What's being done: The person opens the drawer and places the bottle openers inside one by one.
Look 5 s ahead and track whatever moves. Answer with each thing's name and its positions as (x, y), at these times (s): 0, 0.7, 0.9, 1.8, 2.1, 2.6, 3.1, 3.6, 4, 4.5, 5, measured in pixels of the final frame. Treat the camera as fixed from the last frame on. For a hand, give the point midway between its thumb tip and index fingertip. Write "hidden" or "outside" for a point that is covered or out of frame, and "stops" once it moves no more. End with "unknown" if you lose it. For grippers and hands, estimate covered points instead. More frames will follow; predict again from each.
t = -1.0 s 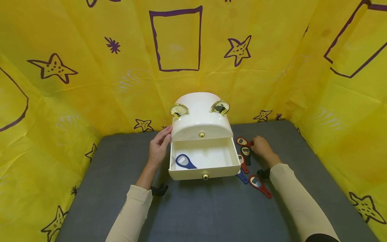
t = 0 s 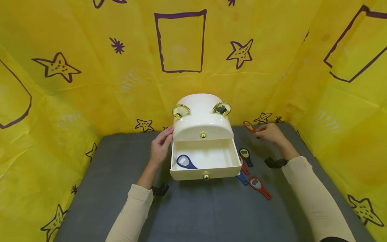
red bottle opener: (251, 128) (248, 110) (245, 109) (204, 145) (201, 155) (201, 159) stops
right hand: (254, 135) (252, 117) (249, 117) (211, 152) (208, 161) (209, 165) (221, 144) (246, 135) (248, 147) (250, 165) (250, 165)

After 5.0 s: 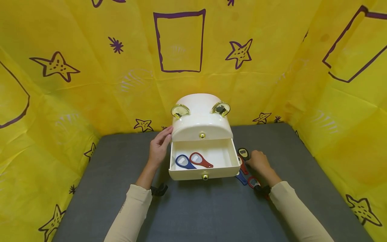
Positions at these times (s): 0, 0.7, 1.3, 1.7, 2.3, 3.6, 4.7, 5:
black bottle opener: (244, 155) (244, 154) (247, 149) (249, 136) (252, 123) (241, 123) (220, 138) (215, 148)
right hand: (249, 165) (249, 162) (250, 156) (251, 141) (255, 130) (245, 131) (226, 146) (221, 153)

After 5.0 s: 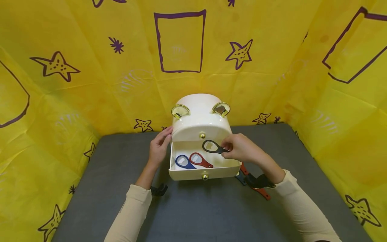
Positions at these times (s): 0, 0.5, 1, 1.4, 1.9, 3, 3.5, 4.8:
black bottle opener: (215, 148) (212, 151) (212, 153) (213, 156) (214, 156) (214, 156) (214, 156) hidden
white rectangular drawer with gold knob: (204, 164) (204, 164) (204, 164) (204, 164) (204, 164) (204, 164) (204, 164) (202, 146)
right hand: (221, 153) (221, 158) (219, 159) (218, 159) (217, 169) (202, 185) (199, 182) (198, 153)

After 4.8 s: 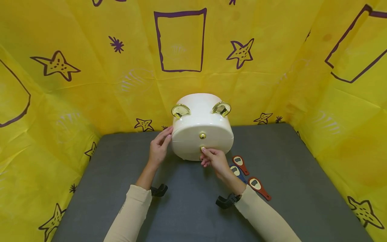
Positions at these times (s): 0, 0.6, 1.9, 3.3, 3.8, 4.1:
white curved drawer with gold knob: (197, 157) (197, 157) (202, 160) (203, 170) stops
right hand: (198, 153) (202, 159) (198, 171) (201, 191) (233, 189) (239, 171)

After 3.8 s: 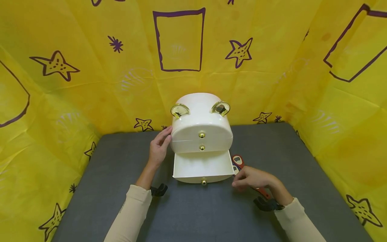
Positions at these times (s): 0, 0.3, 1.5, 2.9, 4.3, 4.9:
red bottle opener: (239, 162) (239, 162) (241, 162) (218, 143) hidden (207, 167)
right hand: (233, 188) (239, 170) (245, 172) (223, 154) (189, 171) (227, 161)

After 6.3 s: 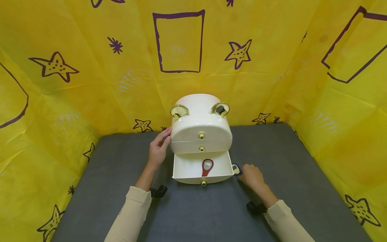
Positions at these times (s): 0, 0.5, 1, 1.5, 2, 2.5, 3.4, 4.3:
blue bottle opener: (238, 171) (240, 168) (245, 158) (242, 147) (228, 144) (208, 149) (186, 161) (201, 173)
right hand: (242, 180) (243, 177) (248, 167) (245, 155) (230, 152) (211, 158) (187, 169) (190, 169)

